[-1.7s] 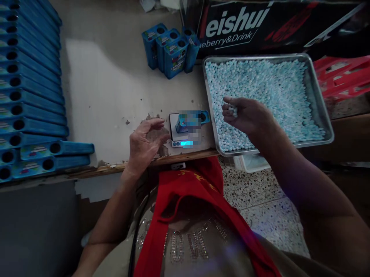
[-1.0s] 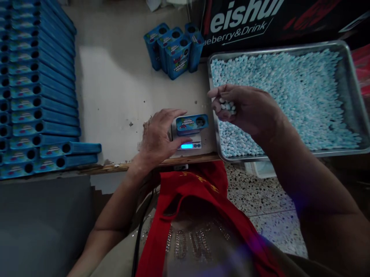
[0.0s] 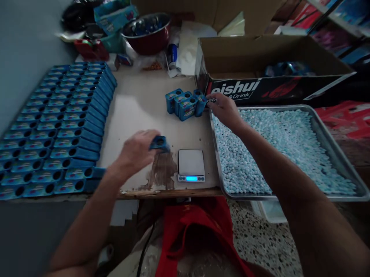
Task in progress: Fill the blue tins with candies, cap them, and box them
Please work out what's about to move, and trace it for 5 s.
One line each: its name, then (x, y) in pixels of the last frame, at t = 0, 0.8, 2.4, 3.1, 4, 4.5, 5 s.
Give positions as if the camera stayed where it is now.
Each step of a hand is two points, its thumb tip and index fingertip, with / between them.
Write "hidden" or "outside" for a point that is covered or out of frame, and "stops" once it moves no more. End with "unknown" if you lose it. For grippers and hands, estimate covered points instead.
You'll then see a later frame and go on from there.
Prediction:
blue candy tin: (158, 144) (100, 166) (98, 159) stops
blue candy tin: (187, 109) (197, 152) (199, 158) (199, 158) (236, 130) (234, 132) (220, 130)
handful of blue and white candies: hidden hidden (237, 160) hidden (228, 144) (226, 144) (231, 144)
left hand: (163, 147)/(161, 139) (110, 169)/(111, 157) (153, 165)/(156, 154) (151, 165)/(152, 157) (228, 125)/(237, 125) (226, 127)/(235, 128) (214, 134)/(209, 124)
right hand: (205, 105)/(203, 101) (208, 154)/(208, 156) (224, 148)/(222, 151) (203, 151)/(207, 156) (235, 125)/(228, 134) (231, 128)/(230, 136) (230, 130)/(230, 133)

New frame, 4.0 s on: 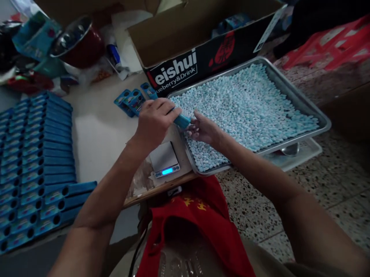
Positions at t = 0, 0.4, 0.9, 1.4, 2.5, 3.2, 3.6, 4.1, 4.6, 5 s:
blue candy tin: (178, 118) (178, 119) (170, 121) (158, 155) (164, 154) stops
handful of blue and white candies: hidden hidden hidden hidden hidden hidden hidden hidden (201, 137) (170, 148)
left hand: (172, 115)/(182, 111) (173, 117)/(182, 114) (168, 127)/(160, 119) (159, 164)/(144, 152) (124, 184)/(119, 179) (126, 182)/(124, 178) (125, 183)/(124, 179) (126, 182)/(126, 180) (128, 181)/(129, 181) (128, 182)/(130, 182)
right hand: (191, 108)/(187, 120) (190, 112)/(190, 120) (188, 116)/(188, 119) (186, 119)/(187, 120) (154, 152)/(165, 149) (160, 156)/(163, 153) (166, 146)/(167, 145) (203, 142)/(199, 135) (195, 143)/(195, 141) (170, 153)/(163, 156)

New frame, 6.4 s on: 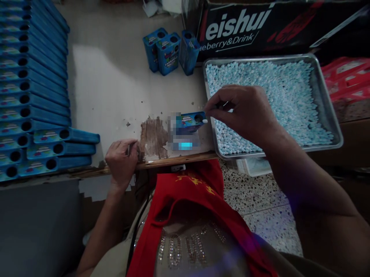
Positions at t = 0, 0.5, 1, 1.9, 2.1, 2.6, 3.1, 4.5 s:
blue candy tin: (191, 122) (191, 122) (191, 122) (195, 114) (207, 99) (207, 96) (202, 98) (182, 127)
left hand: (136, 143)/(137, 144) (138, 142)/(140, 143) (145, 139)/(145, 140) (193, 119)/(191, 107) (205, 105)/(211, 97) (204, 101)/(211, 96) (199, 105)/(212, 98) (161, 129)/(153, 124)
right hand: (211, 112)/(204, 114) (211, 121)/(211, 113) (204, 123)/(200, 124) (217, 103)/(216, 109) (225, 90)/(217, 108) (224, 91)/(219, 106) (219, 103)/(218, 103) (221, 104)/(216, 106)

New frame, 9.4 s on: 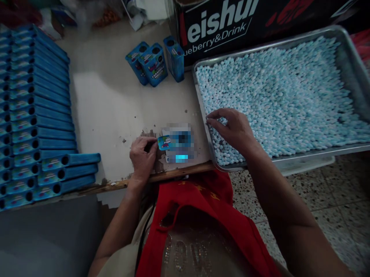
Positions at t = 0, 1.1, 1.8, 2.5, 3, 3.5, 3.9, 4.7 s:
blue candy tin: (175, 142) (175, 142) (175, 142) (175, 142) (131, 127) (69, 151) (70, 157) (56, 164)
blue candy tin: (174, 58) (174, 58) (174, 58) (174, 58) (174, 58) (174, 63) (172, 81) (179, 141)
left hand: (155, 142)/(156, 142) (156, 141)/(156, 141) (156, 140)/(153, 133) (169, 151)/(156, 132) (140, 131)/(135, 116) (78, 148)/(72, 142) (91, 148)/(93, 147) (89, 146)/(87, 144)
right hand: (209, 121)/(206, 122) (210, 120)/(207, 120) (211, 124)/(208, 116) (205, 122)/(200, 123) (199, 96)/(194, 97) (179, 66)/(173, 57) (176, 81)/(182, 77) (192, 138)/(191, 128)

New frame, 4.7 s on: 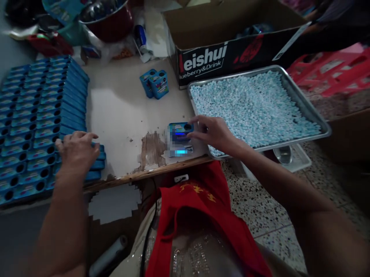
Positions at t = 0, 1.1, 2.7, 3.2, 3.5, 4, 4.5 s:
blue candy tin: (181, 132) (182, 131) (182, 131) (182, 131) (167, 128) (84, 139) (91, 139)
left hand: (103, 143)/(100, 141) (147, 138)/(146, 137) (148, 148)/(151, 144) (181, 135)/(174, 117) (167, 127)/(167, 119) (86, 138)/(87, 133) (99, 136)/(97, 137)
right hand: (190, 132)/(189, 124) (223, 130)/(221, 130) (226, 121)/(227, 116) (217, 120)/(219, 120) (221, 121)/(223, 128) (189, 106)/(186, 109) (163, 87)/(165, 87)

